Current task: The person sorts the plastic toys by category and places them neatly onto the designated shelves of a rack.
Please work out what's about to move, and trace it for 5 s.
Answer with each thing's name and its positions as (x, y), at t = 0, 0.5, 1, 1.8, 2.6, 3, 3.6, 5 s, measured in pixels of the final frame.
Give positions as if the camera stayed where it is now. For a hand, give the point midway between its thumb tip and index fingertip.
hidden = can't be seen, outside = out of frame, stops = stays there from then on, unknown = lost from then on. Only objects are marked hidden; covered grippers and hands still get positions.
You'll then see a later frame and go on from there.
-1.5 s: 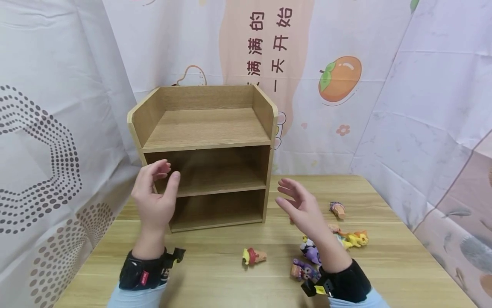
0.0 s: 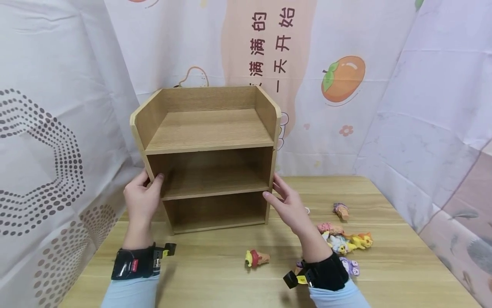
wooden three-tier shelf rack: (211, 159) (219, 159) (235, 158) (255, 158) stops
left hand: (160, 170) (170, 171) (185, 172) (202, 176) (204, 169) (204, 171) stops
right hand: (273, 183) (281, 182) (296, 182) (315, 183) (310, 182) (312, 182) (324, 181) (265, 237)

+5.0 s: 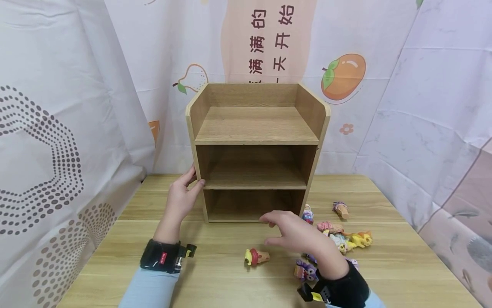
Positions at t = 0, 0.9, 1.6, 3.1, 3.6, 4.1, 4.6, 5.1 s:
red and yellow french-fries figurine: (256, 257) (252, 258) (246, 253) (248, 246) (248, 236) (249, 228) (243, 221) (236, 213)
right hand: (266, 235) (258, 263) (255, 260) (249, 256) (247, 243) (250, 235) (243, 226) (236, 217)

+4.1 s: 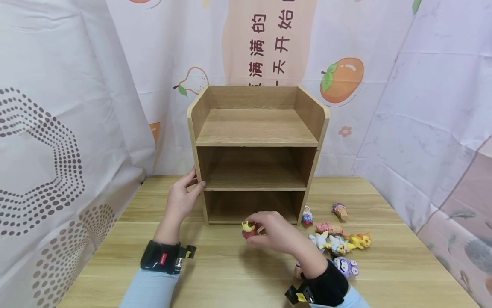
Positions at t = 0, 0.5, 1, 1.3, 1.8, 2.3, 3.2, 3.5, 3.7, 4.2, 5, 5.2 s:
red and yellow french-fries figurine: (249, 229) (243, 222) (236, 214) (233, 209) (227, 205) (222, 205) stops
right hand: (250, 236) (243, 227) (236, 218) (234, 212) (229, 206) (225, 206) (223, 204) (223, 203) (224, 202) (232, 205) (249, 220) (261, 218)

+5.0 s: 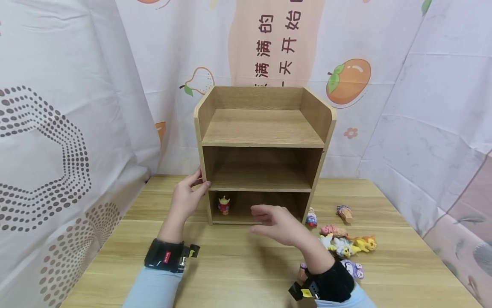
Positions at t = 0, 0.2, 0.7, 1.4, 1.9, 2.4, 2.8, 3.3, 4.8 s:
right hand: (254, 220) (266, 219) (299, 210) (327, 206) (332, 213) (334, 219) (331, 223) (329, 228) (331, 229)

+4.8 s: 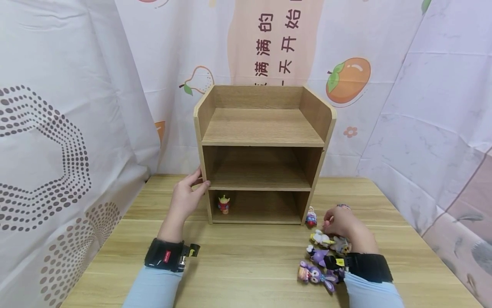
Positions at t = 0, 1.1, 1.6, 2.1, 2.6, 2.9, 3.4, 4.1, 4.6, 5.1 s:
pink pig figurine: (327, 225) (327, 215) (326, 212) (325, 209) (319, 208) (316, 208) (308, 208) (288, 209) (276, 208) (264, 210)
right hand: (331, 228) (328, 220) (327, 218) (324, 214) (319, 211) (316, 212) (309, 211) (288, 212) (276, 211) (265, 212)

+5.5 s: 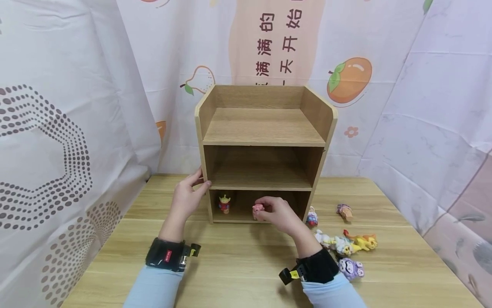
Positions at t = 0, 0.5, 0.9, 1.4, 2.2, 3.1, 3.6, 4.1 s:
pink pig figurine: (258, 210) (251, 208) (246, 207) stops
right hand: (259, 210) (252, 205) (247, 205) (243, 203) (242, 204) (243, 206) (252, 203) (262, 212)

